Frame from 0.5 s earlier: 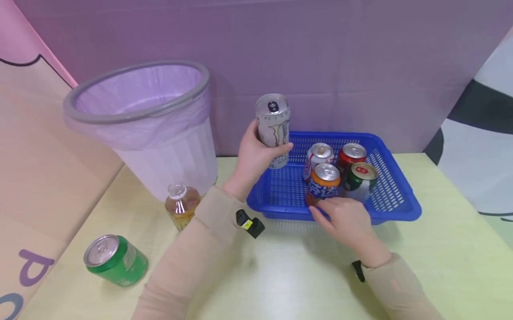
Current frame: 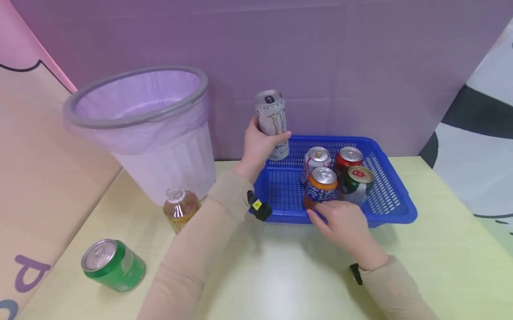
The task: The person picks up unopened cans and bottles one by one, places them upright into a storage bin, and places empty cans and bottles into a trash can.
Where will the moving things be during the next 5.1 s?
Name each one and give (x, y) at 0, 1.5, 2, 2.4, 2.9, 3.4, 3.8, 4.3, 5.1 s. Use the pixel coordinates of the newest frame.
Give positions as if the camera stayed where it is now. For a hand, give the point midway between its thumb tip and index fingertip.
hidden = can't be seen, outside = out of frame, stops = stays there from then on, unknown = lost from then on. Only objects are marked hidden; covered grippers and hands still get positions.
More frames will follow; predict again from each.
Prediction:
tall white Monster can: (273, 124) (272, 128) (277, 135) (286, 148) (284, 159) (285, 165) stops
left hand: (281, 123) (278, 127) (282, 135) (291, 149) (290, 162) (290, 170) (291, 168) (291, 165) (290, 164)

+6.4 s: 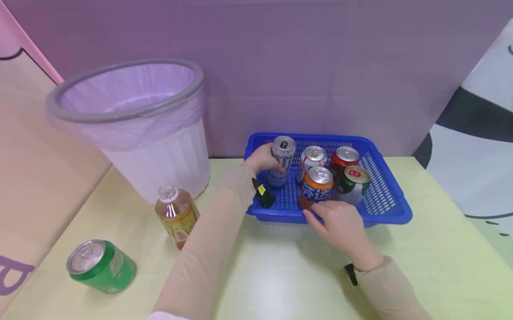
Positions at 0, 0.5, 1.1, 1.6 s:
left hand: (285, 161) (285, 154) (288, 147) (288, 137)

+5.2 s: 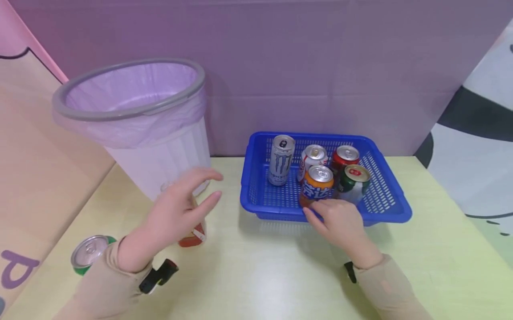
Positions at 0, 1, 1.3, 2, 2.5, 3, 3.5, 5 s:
bright green soda can: (98, 253) (98, 253) (98, 253) (98, 253) (98, 253) (111, 258) (110, 257) (119, 254)
left hand: (223, 187) (171, 192) (151, 194) (118, 214) (122, 228) (122, 247) (115, 254) (121, 251)

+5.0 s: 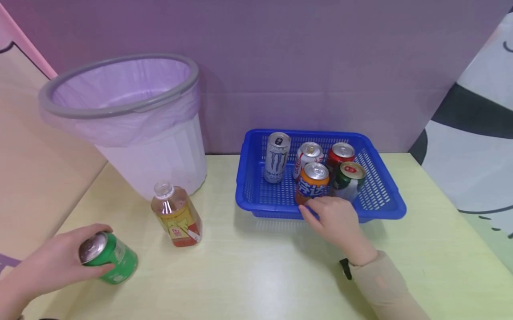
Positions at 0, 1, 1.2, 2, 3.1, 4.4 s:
bright green soda can: (109, 257) (106, 251) (104, 247) (96, 221) (173, 218) (236, 187)
left hand: (114, 251) (111, 243) (108, 241) (102, 211) (179, 207) (240, 178)

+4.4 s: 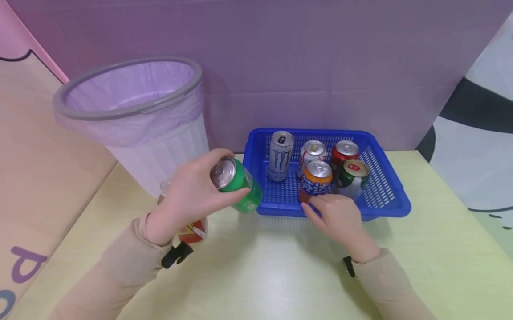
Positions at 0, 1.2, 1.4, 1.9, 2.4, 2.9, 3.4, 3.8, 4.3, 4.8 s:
bright green soda can: (237, 184) (256, 174) (259, 177) (264, 182) (269, 182) (275, 183) (276, 184) (277, 184) (278, 183) (281, 182)
left hand: (242, 175) (259, 167) (263, 171) (269, 178) (275, 179) (281, 180) (283, 182) (284, 182) (285, 180) (288, 180)

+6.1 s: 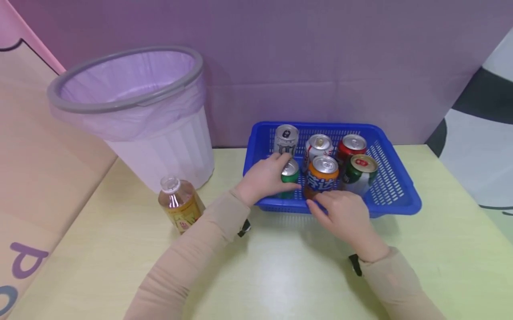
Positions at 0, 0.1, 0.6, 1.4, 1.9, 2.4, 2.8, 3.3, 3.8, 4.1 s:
left hand: (298, 172) (298, 172) (299, 171) (298, 171) (296, 168) (285, 167) (281, 172) (278, 185) (277, 196) (276, 200)

